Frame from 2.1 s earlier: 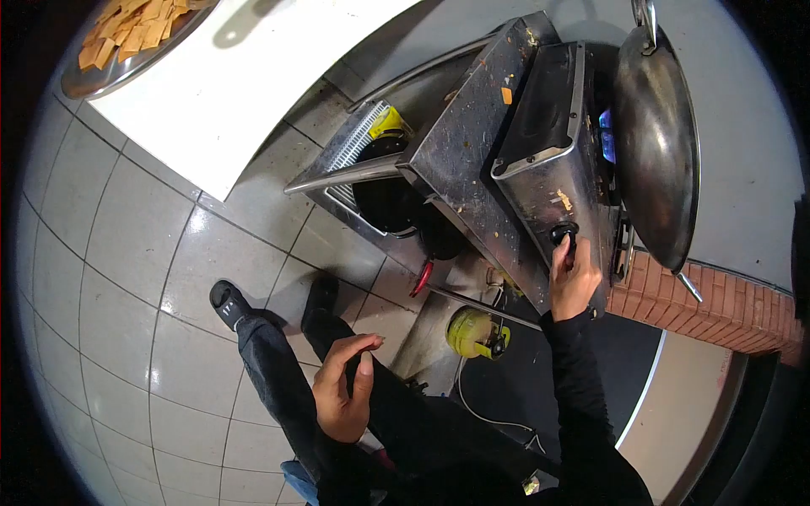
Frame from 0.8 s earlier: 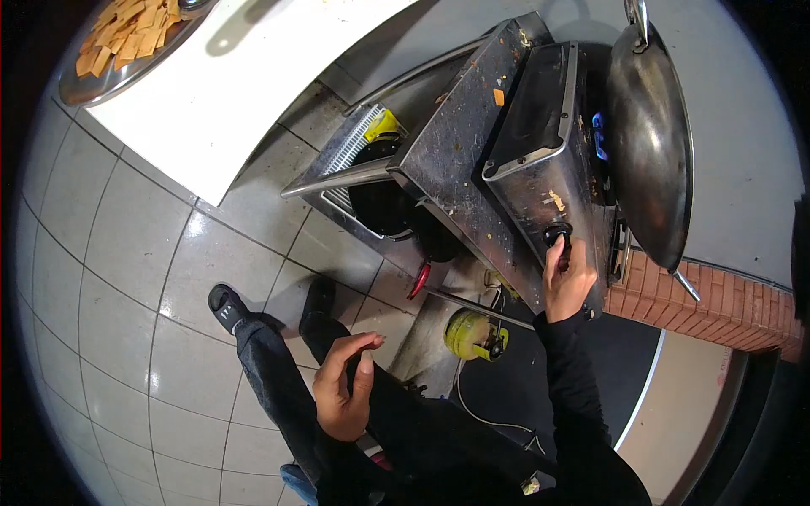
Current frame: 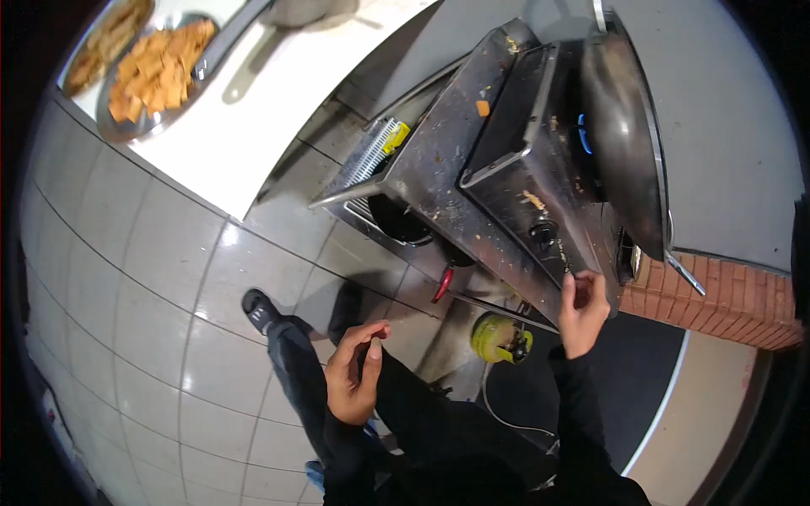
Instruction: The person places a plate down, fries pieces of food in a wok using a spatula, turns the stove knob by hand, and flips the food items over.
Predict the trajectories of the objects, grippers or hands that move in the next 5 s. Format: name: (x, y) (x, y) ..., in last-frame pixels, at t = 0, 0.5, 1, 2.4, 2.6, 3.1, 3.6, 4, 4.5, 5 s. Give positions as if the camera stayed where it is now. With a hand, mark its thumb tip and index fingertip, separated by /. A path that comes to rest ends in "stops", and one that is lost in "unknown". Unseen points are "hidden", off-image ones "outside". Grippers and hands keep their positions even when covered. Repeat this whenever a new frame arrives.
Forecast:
slotted metal spatula: hidden (674, 245) (677, 243) (684, 196) (704, 197) (684, 170) (694, 166) (668, 140) (662, 133) (699, 139)
golden-brown fritter piece: hidden (584, 99) (584, 99) (584, 99) (584, 99) (584, 99) (584, 99) (595, 77) (610, 78) (681, 100)
small fritter piece: hidden (586, 123) (586, 123) (586, 123) (586, 123) (586, 123) (586, 123) (590, 88) (599, 70) (672, 98)
pale oblong fritter piece: hidden (614, 161) (614, 161) (670, 184) (677, 183) stops
left hand: (379, 346)/(380, 326) (578, 351)/(538, 271) unknown
right hand: (569, 277)/(581, 277) (679, 316)/(689, 302) (693, 274)/(692, 266) (705, 219)/(705, 219) (720, 229)/(721, 230) (708, 190)/(707, 190) (715, 174)/(714, 176) (695, 147)/(692, 149) (694, 138)/(692, 139) (726, 151)/(722, 150)

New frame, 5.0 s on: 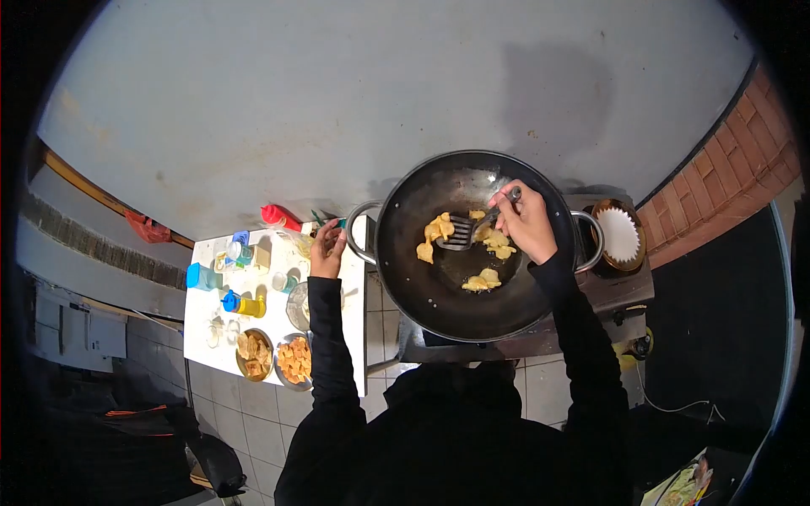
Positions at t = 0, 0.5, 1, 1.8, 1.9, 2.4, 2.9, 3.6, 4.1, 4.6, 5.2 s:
slotted metal spatula: (473, 229) (470, 227) (470, 240) (471, 243) (471, 243) (482, 253) (481, 261) (474, 259) (473, 259) (475, 248) (500, 232)
small fritter piece: (425, 252) (438, 262) stops
left hand: (345, 234)/(337, 221) (344, 235)/(337, 221) (344, 236)/(341, 226) (347, 241)/(345, 237) (348, 241)/(344, 235) (343, 238)/(337, 226) (347, 237)/(340, 227) stops
right hand: (499, 197)/(498, 200) (487, 200)/(490, 202) (484, 217)/(487, 219) (486, 219)/(489, 219) (486, 221)/(490, 220) (500, 231)/(503, 232) (492, 240)/(495, 241) (486, 241)/(491, 240) (481, 244)/(487, 243) (487, 241)/(489, 238) (514, 221)/(515, 223)

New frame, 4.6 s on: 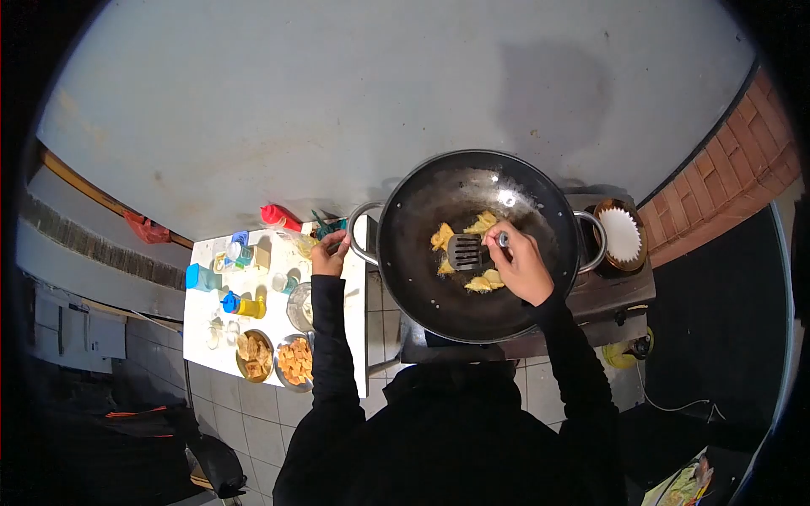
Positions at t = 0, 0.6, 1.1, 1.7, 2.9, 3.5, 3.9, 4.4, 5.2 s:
slotted metal spatula: (480, 249) (504, 233) (553, 234) (521, 233) (522, 233) (526, 238) (519, 237) (511, 225) (490, 217)
ragged yellow fritter piece: (481, 224) (481, 224) (481, 224) (481, 224) (481, 224) (481, 224) (481, 224) (472, 222) (460, 215)
round yellow fritter piece: (506, 246) (506, 246) (506, 246) (506, 246) (513, 239) (535, 255) (509, 254) stops
right hand: (492, 243)/(494, 239) (519, 222)/(520, 224) (564, 213)/(568, 214) (534, 217)/(539, 219) (541, 212)/(546, 216) (542, 218)/(547, 221) (531, 215)/(537, 216) (531, 206)/(535, 209) (503, 198)/(508, 200)

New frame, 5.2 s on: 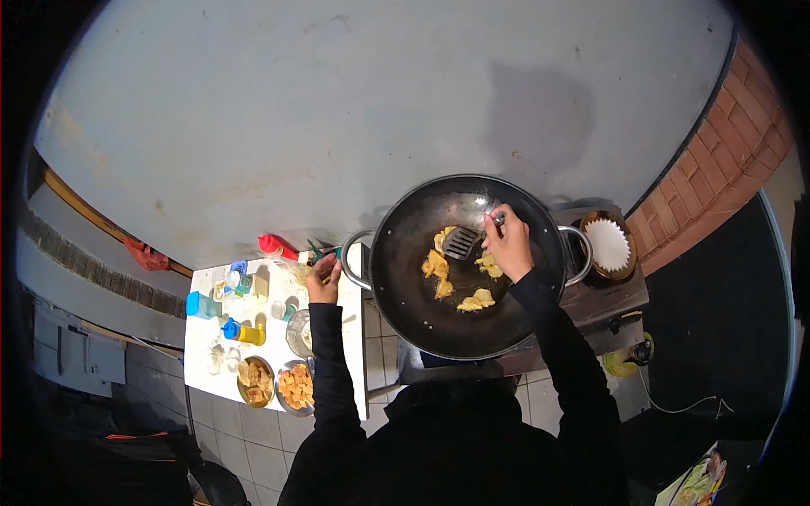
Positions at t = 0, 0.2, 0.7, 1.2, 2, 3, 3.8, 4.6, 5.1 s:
slotted metal spatula: (475, 238) (474, 240) (468, 243) (465, 240) (488, 259) (470, 242) (465, 245) (491, 251) (500, 238)
ragged yellow fritter piece: (445, 238) (444, 238) (444, 240) (443, 243) (450, 249) (435, 240) (443, 253) (463, 257) (464, 253)
left hand: (340, 263)/(334, 255) (342, 264)/(336, 256) (343, 264)/(338, 258) (344, 266)/(340, 258) (341, 274)/(334, 264) (341, 283)/(336, 271) (344, 282)/(339, 272) (351, 278)/(340, 268) (346, 274)/(338, 267)
right hand: (485, 219)/(490, 220) (481, 224)/(485, 224) (471, 234)/(478, 233) (470, 238)/(473, 234) (498, 244)/(503, 244) (497, 222)/(500, 226) (475, 233)/(481, 232) (508, 236)/(513, 236) (522, 228)/(525, 227)

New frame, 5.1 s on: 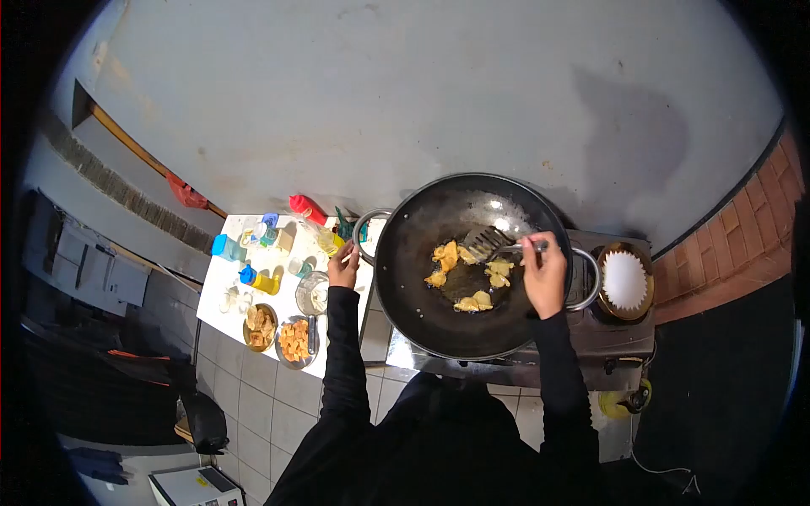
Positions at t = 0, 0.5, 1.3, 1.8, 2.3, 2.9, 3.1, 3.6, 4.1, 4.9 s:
slotted metal spatula: (501, 247) (509, 287) (483, 288) (515, 282) (507, 276) (508, 284) (509, 284) (520, 256) (506, 276) (499, 293)
round yellow fritter piece: (499, 272) (499, 272) (499, 272) (503, 250) (489, 254) (489, 262) (486, 264) (485, 268) (467, 282) (462, 281)
left hand: (355, 247)/(351, 239) (336, 264)/(333, 259) (337, 247)/(339, 240) (339, 246)/(342, 238) (342, 248)/(345, 241) stops
right hand: (526, 242)/(530, 241) (547, 280)/(549, 282) (513, 295)/(513, 296) (554, 300)/(554, 299) (529, 276)/(530, 276) (526, 287)/(526, 285) (531, 288)/(532, 285) (536, 271)/(537, 266) (543, 280)/(543, 277) (529, 293)/(528, 292)

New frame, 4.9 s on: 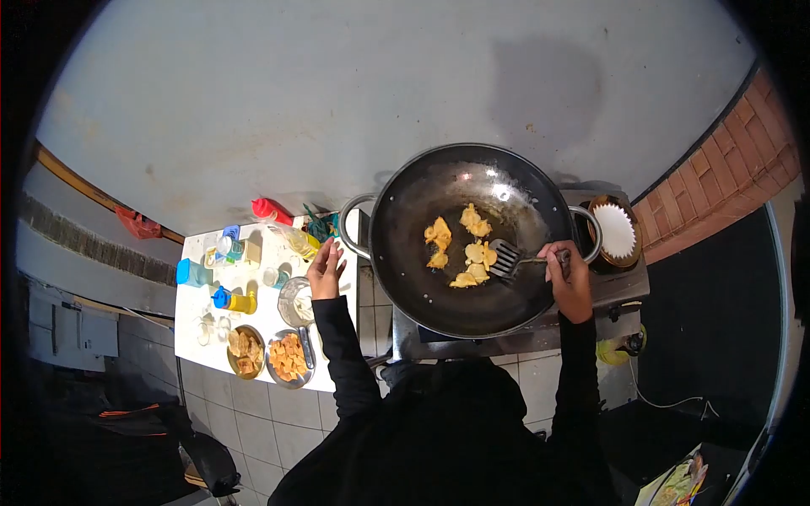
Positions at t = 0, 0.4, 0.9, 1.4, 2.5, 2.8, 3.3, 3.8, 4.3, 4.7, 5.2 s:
slotted metal spatula: (520, 261) (521, 255) (498, 251) (488, 245) (489, 245) (456, 266) (442, 269) (482, 263) (505, 251) (488, 230) (481, 229)
ragged yellow fritter piece: (475, 221) (475, 221) (475, 221) (475, 221) (475, 221) (475, 221) (475, 221) (475, 221) (491, 229) (487, 241) (485, 240)
round yellow fritter piece: (480, 254) (480, 249) (460, 244) (449, 239) (440, 248) (439, 253) (444, 246) (465, 222) stops
right hand: (550, 255)/(549, 254) (552, 255)/(550, 253) (530, 251)/(530, 249) (507, 244)/(510, 239) (524, 234)/(522, 233) (495, 249)/(498, 252) (489, 251)/(489, 255) (534, 250)/(532, 254) (542, 240)/(540, 241) (519, 215)/(519, 217) (511, 216)/(516, 217)

